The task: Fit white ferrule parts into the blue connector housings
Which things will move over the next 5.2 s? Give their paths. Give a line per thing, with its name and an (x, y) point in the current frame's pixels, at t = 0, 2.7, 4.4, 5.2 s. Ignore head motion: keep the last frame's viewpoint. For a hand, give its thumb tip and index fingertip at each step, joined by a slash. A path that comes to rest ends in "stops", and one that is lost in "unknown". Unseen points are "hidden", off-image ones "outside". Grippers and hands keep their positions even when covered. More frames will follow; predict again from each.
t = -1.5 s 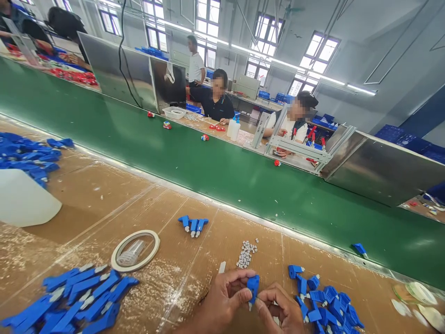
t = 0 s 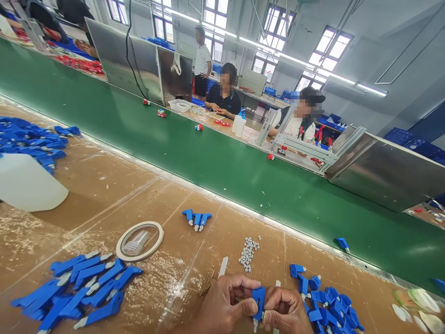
blue connector housing with white tip: (259, 302) (180, 212) stops
blue connector housing with white tip: (342, 244) (342, 244) (251, 271) (253, 280)
left hand: (256, 307)/(259, 293) (175, 204)/(181, 199) (248, 270)/(256, 254) (251, 275)/(257, 263)
right hand: (263, 319)/(267, 320) (299, 251)/(296, 259) outside outside

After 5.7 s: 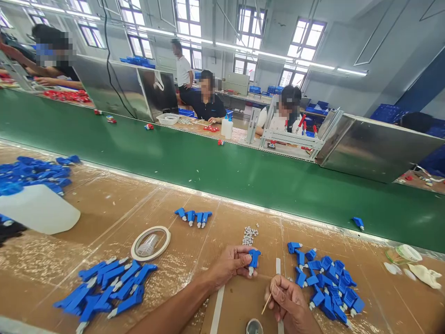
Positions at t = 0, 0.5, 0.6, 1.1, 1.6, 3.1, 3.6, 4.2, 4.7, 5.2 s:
blue connector housing with white tip: (254, 260) (256, 266) (256, 266) (257, 268) (257, 268) (254, 266) (255, 267) (244, 245) (242, 233) (245, 234)
blue connector housing with white tip: (358, 223) (358, 223) (358, 223) (358, 223) (358, 223) (358, 223) (358, 223) (358, 223) (358, 223) (290, 202)
thin wooden applicator stick: (267, 302) (266, 272) (266, 271) (265, 269) (266, 274) hidden hidden hidden hidden hidden
left hand: (252, 259)/(258, 256) (253, 263)/(263, 262) (253, 263)/(263, 262) (254, 264)/(265, 263) (253, 264)/(265, 262) (251, 263)/(261, 259) (251, 264)/(262, 260) (242, 246)/(249, 238) (238, 231)/(244, 226) (240, 231)/(246, 226)
right hand: (272, 285)/(271, 298) (273, 272)/(266, 273) (272, 273)/(265, 274) (270, 273)/(262, 273) (270, 278)/(264, 277) unknown

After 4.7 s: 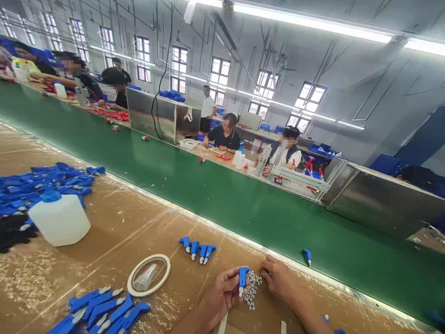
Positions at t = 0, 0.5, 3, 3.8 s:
blue connector housing with white tip: (243, 278) (245, 280) (231, 265) (235, 279)
blue connector housing with white tip: (307, 256) (299, 250) hidden hidden
left hand: (243, 277)/(248, 271) (245, 277)/(249, 271) (231, 270)/(233, 256) (235, 285)/(236, 269)
right hand: (266, 273)/(259, 278) (294, 250)/(296, 246) (259, 273)/(261, 276) (252, 275)/(253, 270)

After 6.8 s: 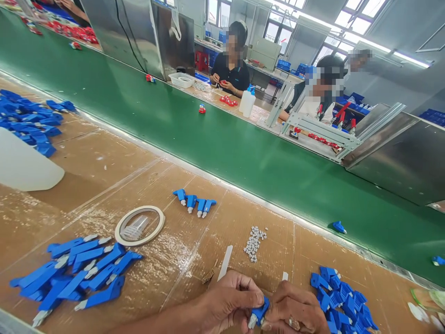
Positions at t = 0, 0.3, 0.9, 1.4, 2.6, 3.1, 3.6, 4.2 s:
blue connector housing with white tip: (259, 311) (257, 313) (263, 317) (260, 315) (266, 307) (176, 184) (176, 189) (176, 196)
blue connector housing with white tip: (339, 226) (339, 226) (339, 226) (339, 226) (339, 226) (339, 226) (339, 226) (298, 205)
left hand: (268, 297)/(262, 307) (267, 302)/(260, 307) (257, 311)/(265, 309) (256, 306)/(264, 305) (256, 301)/(265, 293) (180, 184)/(182, 181) (184, 180)/(184, 180) (254, 288)/(259, 269)
right hand: (262, 322)/(262, 329) (259, 325)/(264, 332) (285, 318)/(285, 306) unknown

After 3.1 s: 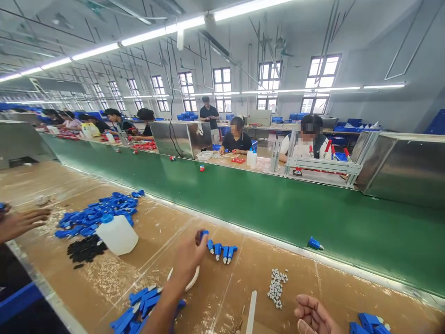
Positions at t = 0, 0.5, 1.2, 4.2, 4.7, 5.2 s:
blue connector housing with white tip: (315, 244) (315, 244) (297, 237) outside outside (255, 290)
left hand: (206, 236)/(207, 233) (208, 232)/(208, 233) (272, 325)/(276, 308) outside outside (265, 295)/(267, 298)

